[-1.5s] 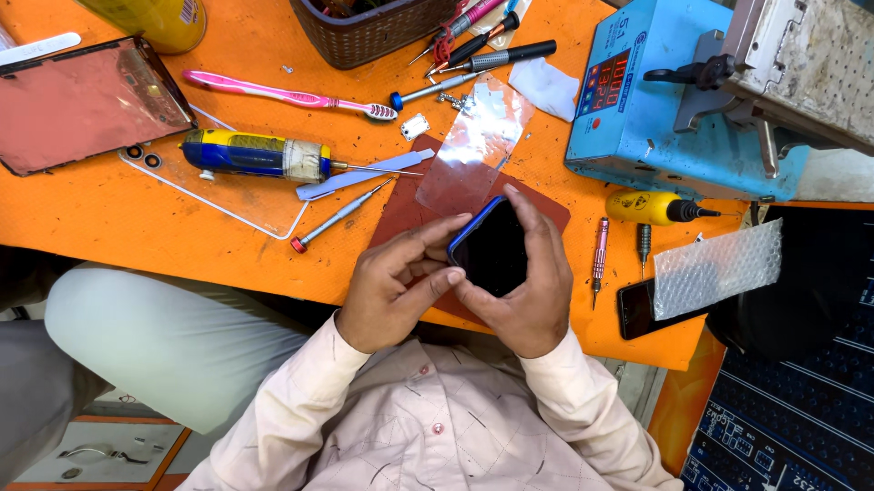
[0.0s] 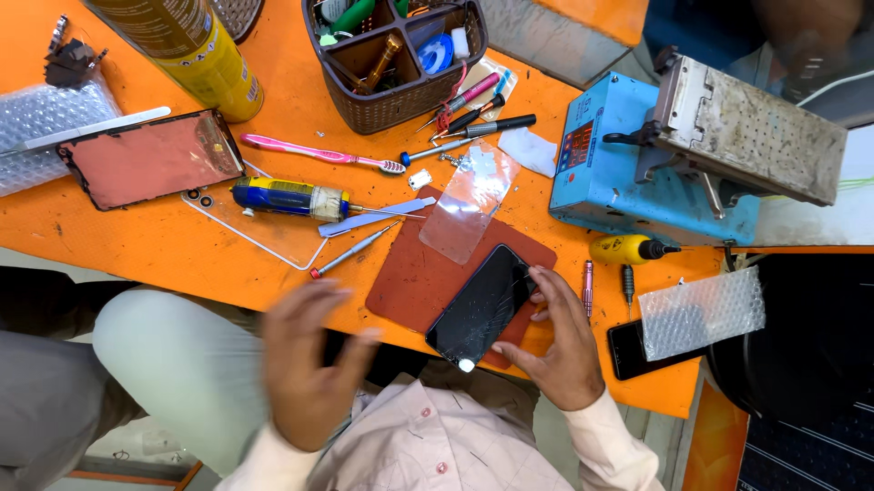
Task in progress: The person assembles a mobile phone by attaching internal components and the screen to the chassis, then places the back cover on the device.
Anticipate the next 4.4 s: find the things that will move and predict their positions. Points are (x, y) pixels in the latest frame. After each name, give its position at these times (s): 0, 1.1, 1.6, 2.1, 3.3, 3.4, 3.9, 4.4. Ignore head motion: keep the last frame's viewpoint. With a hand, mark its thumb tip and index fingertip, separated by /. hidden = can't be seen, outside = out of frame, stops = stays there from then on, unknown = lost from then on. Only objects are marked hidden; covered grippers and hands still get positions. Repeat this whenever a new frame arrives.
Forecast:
blue smartphone with cracked screen: (482, 306) (474, 299) (477, 292) (458, 290) (466, 293) stops
left hand: (366, 326)/(332, 297) (442, 343)/(466, 273) (475, 355)/(475, 285) (429, 304)/(432, 251) (428, 300)/(447, 289) (428, 300)/(448, 290) (428, 305)/(446, 294) (428, 306)/(446, 297)
right hand: (496, 350)/(533, 268) (508, 313)/(534, 267) (501, 302)/(534, 258) (517, 302)/(540, 257) (526, 298)/(531, 272) (527, 296)/(531, 273) stops

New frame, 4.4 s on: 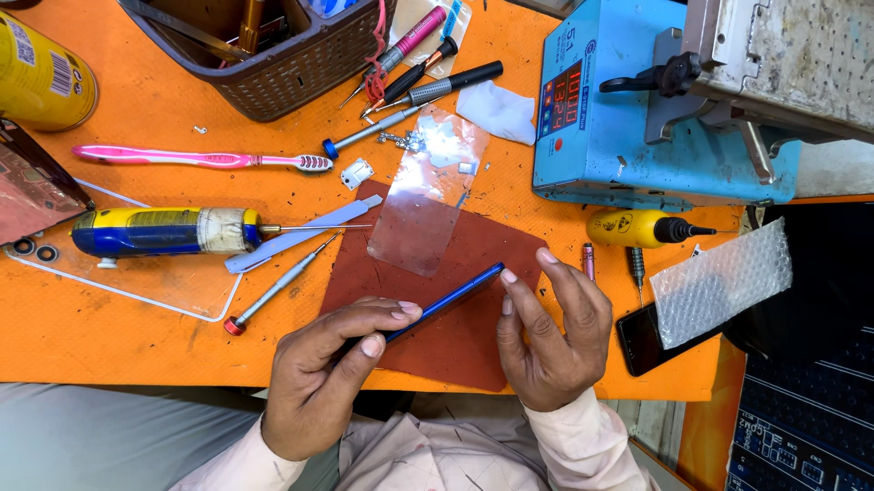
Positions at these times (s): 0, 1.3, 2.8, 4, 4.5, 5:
blue smartphone with cracked screen: (427, 311) (428, 312) (432, 280) (434, 287) stops
left hand: (375, 339)/(397, 323) (379, 342)/(402, 322) (406, 284)/(425, 269) (410, 292)/(426, 272) stops
right hand: (510, 298)/(507, 275) (489, 313)/(483, 295) (495, 281)/(502, 265) (500, 290)/(488, 272) (514, 287)/(505, 267) (496, 292)/(480, 276)

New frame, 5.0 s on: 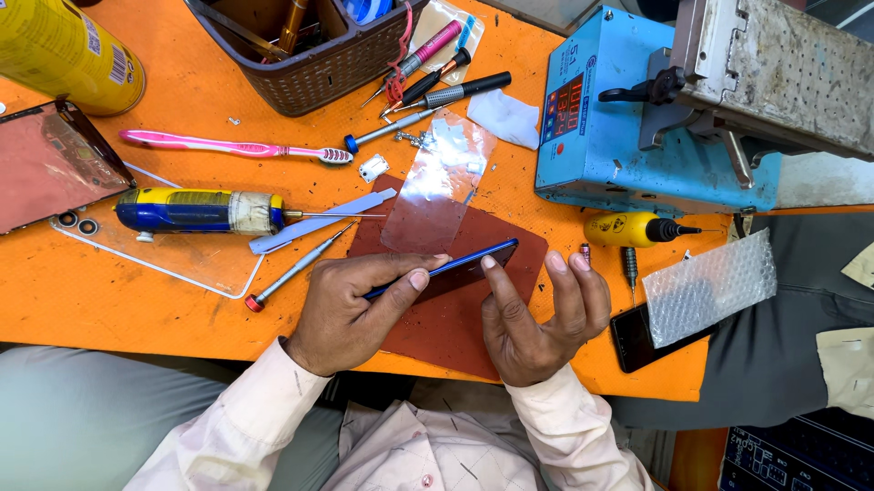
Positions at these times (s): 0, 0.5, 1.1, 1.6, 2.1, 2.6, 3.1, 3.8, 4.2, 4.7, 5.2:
blue smartphone with cracked screen: (441, 273) (441, 272) (439, 271) (436, 273) (450, 272) (457, 276) (465, 282) (465, 276) (457, 269) (455, 273) (436, 262)
left hand: (420, 278)/(435, 259) (421, 277)/(434, 261) (417, 273)/(433, 260) (412, 260)/(427, 238) (392, 256)/(425, 232) (399, 263)/(432, 232) (401, 283)/(437, 247) (425, 310)/(434, 242) (407, 281)/(423, 246) (404, 279)/(430, 258) (391, 272)/(414, 248)
right hand: (501, 283)/(488, 266) (483, 291)/(473, 271) (469, 291)/(457, 276) (514, 276)/(533, 228) (512, 294)/(546, 222) (488, 307)/(499, 251) (494, 317)/(497, 269) (507, 298)/(504, 264) (502, 285)/(506, 261) (497, 289)/(503, 269) (491, 302)/(489, 275)

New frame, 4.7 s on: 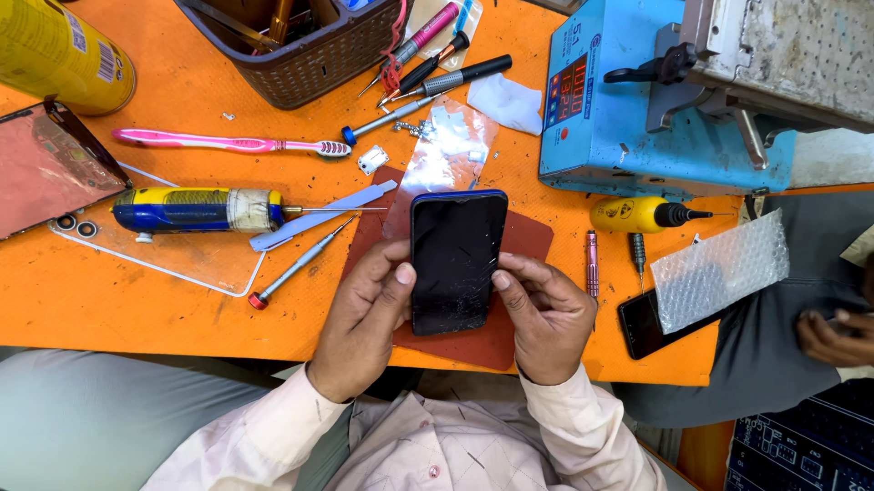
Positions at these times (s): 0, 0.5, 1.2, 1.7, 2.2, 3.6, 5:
blue smartphone with cracked screen: (455, 263) (435, 252) (437, 250) (439, 251) (451, 256) (453, 261) (446, 295)
left hand: (403, 271)/(429, 249) (389, 265)/(413, 240) (389, 262)/(414, 239) (393, 263)/(418, 237) (401, 269)/(425, 246) (405, 269)/(429, 247) (409, 288)/(416, 259)
right hand: (499, 279)/(504, 258) (493, 292)/(490, 265) (493, 301)/(495, 252) (467, 324)/(486, 254) (500, 297)/(504, 253) (507, 294)/(505, 259) (505, 296)/(507, 249)

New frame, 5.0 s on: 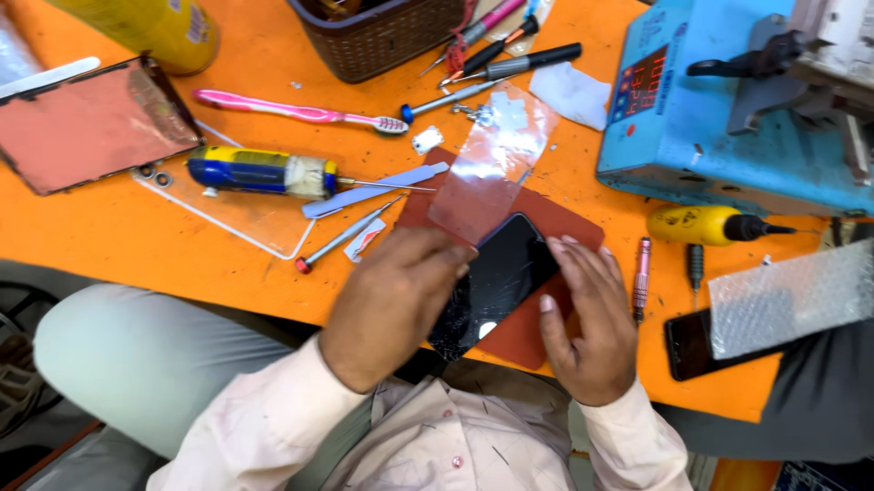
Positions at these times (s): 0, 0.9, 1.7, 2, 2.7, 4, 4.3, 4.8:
thin razor blade: hidden hidden hidden hidden hidden hidden (519, 265) (584, 252)
white and red paper blade wrapper: (363, 240) (499, 260) (493, 265) (483, 278) (583, 151) stops
translucent inner blade wrapper: hidden hidden hidden hidden (469, 245) (494, 254) (471, 247) (451, 151)
left hand: (452, 274)/(463, 246) (480, 279)/(479, 260) (475, 280)/(480, 264) (469, 272)/(480, 263) (454, 261)/(453, 237) (472, 268)/(474, 257) (452, 250)/(447, 237) (428, 232)/(426, 201)
right hand: (548, 295)/(557, 246) (506, 278)/(513, 246) (505, 274)/(513, 240) (501, 283)/(508, 238) (554, 248)/(570, 225) (504, 272)/(512, 243) (533, 268)/(535, 228) (602, 255)/(617, 242)

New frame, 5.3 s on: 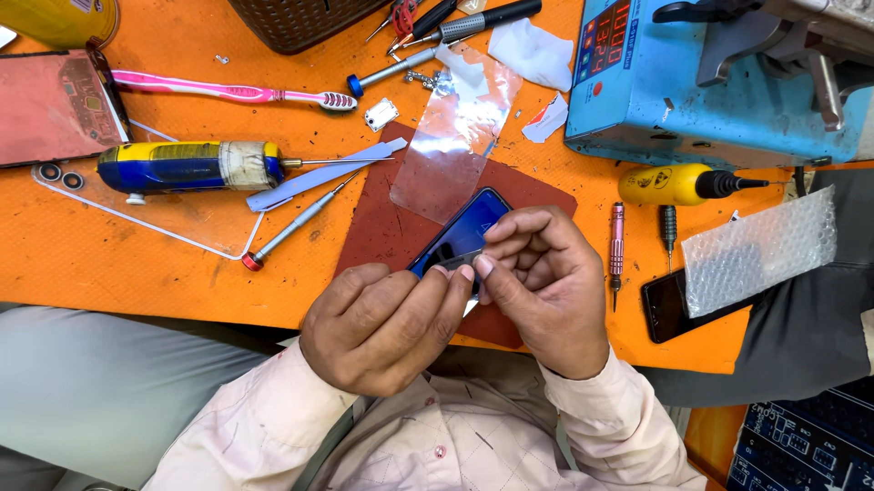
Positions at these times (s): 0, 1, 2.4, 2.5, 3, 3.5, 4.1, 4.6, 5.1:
thin razor blade: (460, 259) (378, 234) (396, 253) stops
left hand: (448, 288)/(465, 270) (368, 247)/(366, 228) (385, 266)/(378, 241) (384, 267)/(377, 241) (391, 269)/(389, 250) stops
right hand: (485, 261)/(498, 235) (479, 308)/(530, 242) (443, 322)/(463, 255) (468, 330)/(490, 274) (540, 285)/(553, 279) (486, 311)/(485, 274) (467, 333)/(475, 286) (489, 314)/(499, 285) (523, 292)/(527, 275)

